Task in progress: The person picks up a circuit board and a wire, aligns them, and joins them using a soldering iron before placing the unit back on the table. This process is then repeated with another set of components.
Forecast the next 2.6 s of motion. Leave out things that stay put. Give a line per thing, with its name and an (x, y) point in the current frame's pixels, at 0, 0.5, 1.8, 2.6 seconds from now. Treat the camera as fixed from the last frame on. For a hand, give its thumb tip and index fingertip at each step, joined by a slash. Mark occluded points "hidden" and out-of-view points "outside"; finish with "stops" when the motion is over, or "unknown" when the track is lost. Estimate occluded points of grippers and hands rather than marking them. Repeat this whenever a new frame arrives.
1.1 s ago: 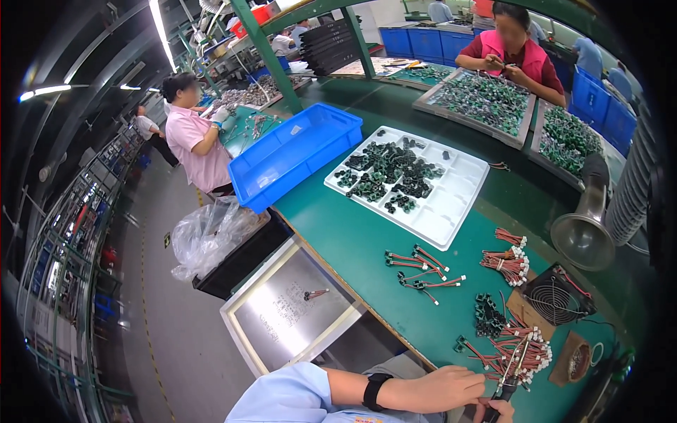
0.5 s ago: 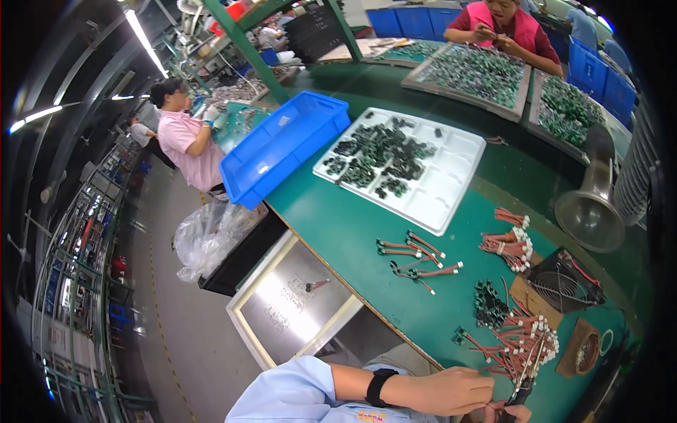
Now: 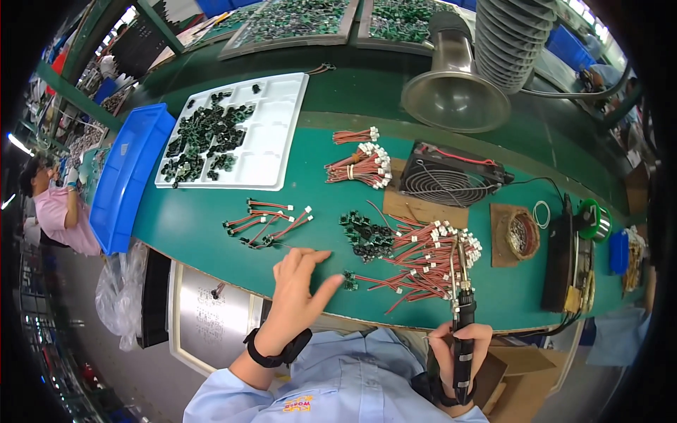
small green circuit board with red-black wire: (350, 280) (364, 307) (384, 321) (383, 321)
left hand: (334, 277)/(327, 266) (378, 310)/(371, 297) (416, 308)/(417, 302) (419, 310)/(419, 302)
right hand: (431, 339)/(462, 331) (422, 325)/(452, 315) (429, 336)/(458, 317) (433, 329)/(462, 316)

